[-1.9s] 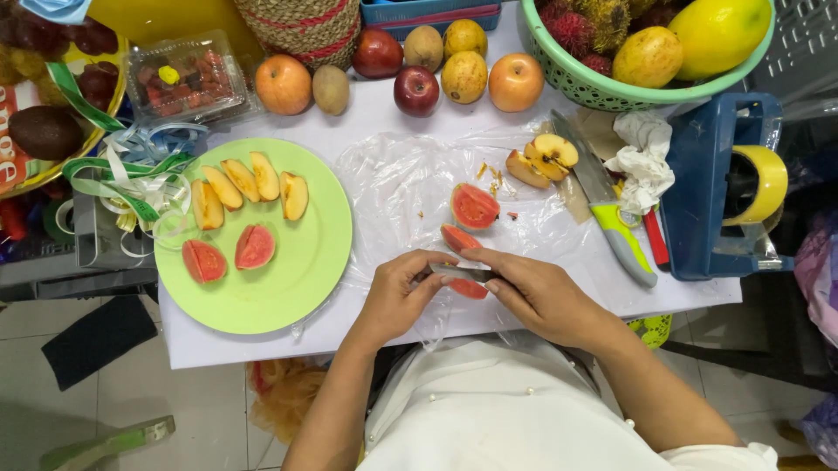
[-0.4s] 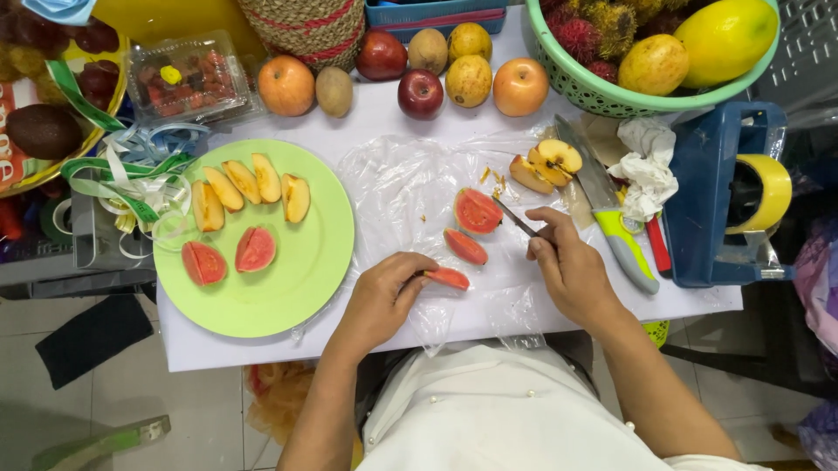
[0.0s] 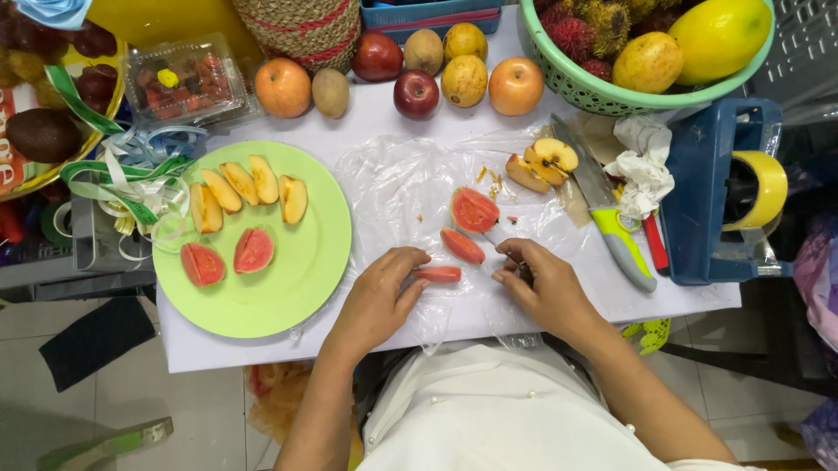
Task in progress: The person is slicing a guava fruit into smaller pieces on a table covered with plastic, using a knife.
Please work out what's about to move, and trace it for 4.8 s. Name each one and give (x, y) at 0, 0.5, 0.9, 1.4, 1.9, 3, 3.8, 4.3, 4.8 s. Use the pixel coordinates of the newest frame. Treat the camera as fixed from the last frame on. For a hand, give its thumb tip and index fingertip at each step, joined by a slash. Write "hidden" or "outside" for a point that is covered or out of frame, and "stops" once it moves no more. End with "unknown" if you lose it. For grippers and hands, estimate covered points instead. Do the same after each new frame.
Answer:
small wooden-handled paring knife: (513, 262) (498, 253) (515, 240) (502, 249) (502, 241) (569, 237) (523, 232) (522, 222) (518, 241)
pink guava wedge: (462, 246) (463, 242) (472, 241) (459, 235) (460, 238) (438, 249) (430, 245) stops
left hand: (424, 279)/(430, 260) (439, 245)/(445, 228) (454, 245)/(450, 215) (442, 237)/(444, 217) (445, 242)/(444, 222) (432, 253)/(432, 234) (458, 243)/(443, 195) (485, 236)/(468, 175) (492, 229)/(457, 177)
right hand: (499, 275)/(500, 249) (483, 261)/(482, 244) (496, 251)/(493, 236) (507, 255)/(485, 218) (506, 247)/(490, 213) (571, 241)/(578, 215) (516, 243)/(520, 218) (528, 230)/(517, 214) (526, 248)/(521, 205)

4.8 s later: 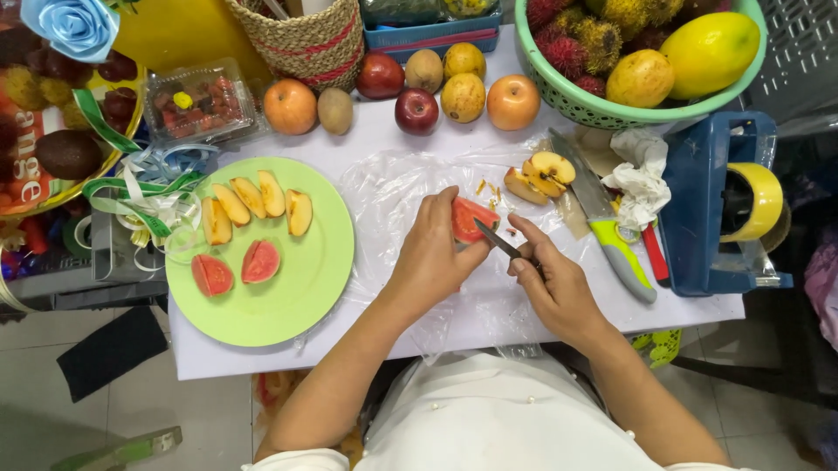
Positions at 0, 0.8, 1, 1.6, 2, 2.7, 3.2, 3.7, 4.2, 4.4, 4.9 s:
small wooden-handled paring knife: (513, 253) (505, 252) (506, 250) (498, 253) (502, 248) (508, 250) (539, 229) (541, 229) (549, 229) stops
pink guava half: (473, 221) (470, 235) (470, 235) (463, 241) (469, 236) (476, 244) (461, 225) (498, 234) (493, 233) (485, 232) (482, 231)
left hand: (487, 241)/(454, 191) (487, 252)/(456, 209) (490, 255)/(457, 209) (486, 256)/(451, 213) (488, 254)/(457, 205) (498, 263)/(465, 219) (478, 248)/(446, 187) (504, 253)/(489, 200) (494, 257)/(476, 199) (491, 260)/(466, 203) (494, 256)/(461, 210)
right hand: (521, 259)/(515, 217) (511, 257)/(501, 224) (511, 255)/(502, 223) (505, 261)/(496, 232) (510, 257)/(504, 232) (512, 258)/(509, 244) (551, 231)/(540, 215) (541, 241)/(542, 219) (558, 237)/(557, 225) (603, 249)/(618, 230) (633, 251)/(630, 220)

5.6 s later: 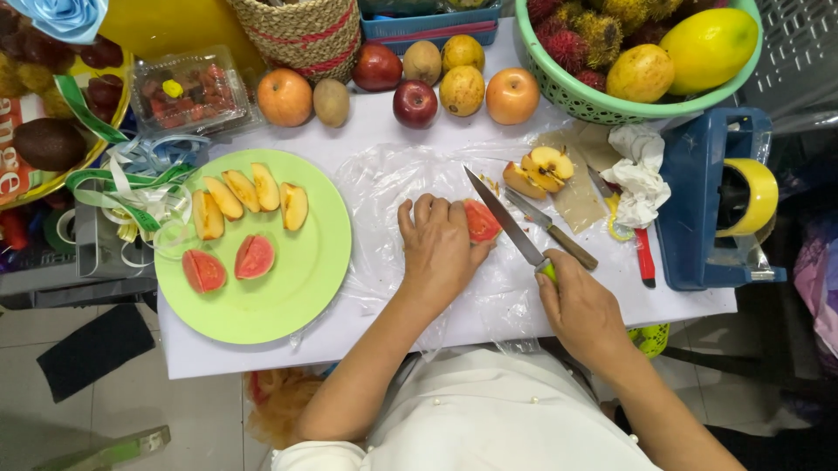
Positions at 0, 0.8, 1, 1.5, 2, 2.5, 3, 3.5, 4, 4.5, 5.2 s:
large knife with green and gray handle: (538, 262) (535, 264) (535, 264) (529, 262) (533, 265) (533, 267) (534, 267) (538, 269) (534, 267) (531, 265) (519, 261)
right hand: (542, 272)/(547, 257) (536, 277)/(541, 262) (537, 278)/(541, 264) (532, 277)/(536, 268) (537, 283)/(542, 268) (532, 290)/(540, 266) (534, 290)/(541, 263) (537, 292)/(545, 271) (533, 281)/(539, 270) (529, 279)/(538, 272) (517, 277)/(528, 280)

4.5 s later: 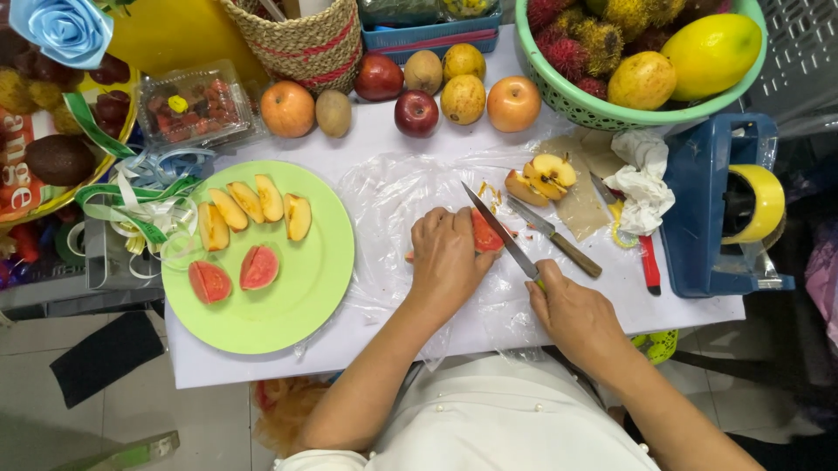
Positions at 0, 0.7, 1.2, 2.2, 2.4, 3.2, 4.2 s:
large knife with green and gray handle: (534, 275) (523, 273) (521, 270) (512, 268) (519, 270) (525, 272) (614, 236)
pink guava half: (484, 232) (486, 232) (486, 232) (487, 233) (488, 234) (485, 239) (458, 239)
left hand: (492, 255)/(466, 213) (488, 260)/(466, 218) (488, 259)/(464, 227) (490, 263)/(465, 230) (491, 265)/(467, 224) (495, 268)/(469, 218) (477, 266)/(446, 207)
right hand: (533, 288)/(542, 281) (520, 286)/(532, 289) (518, 282)/(532, 286) (512, 288)/(524, 287) (515, 282)/(532, 283) (523, 283)/(531, 285) (610, 257)/(632, 232)

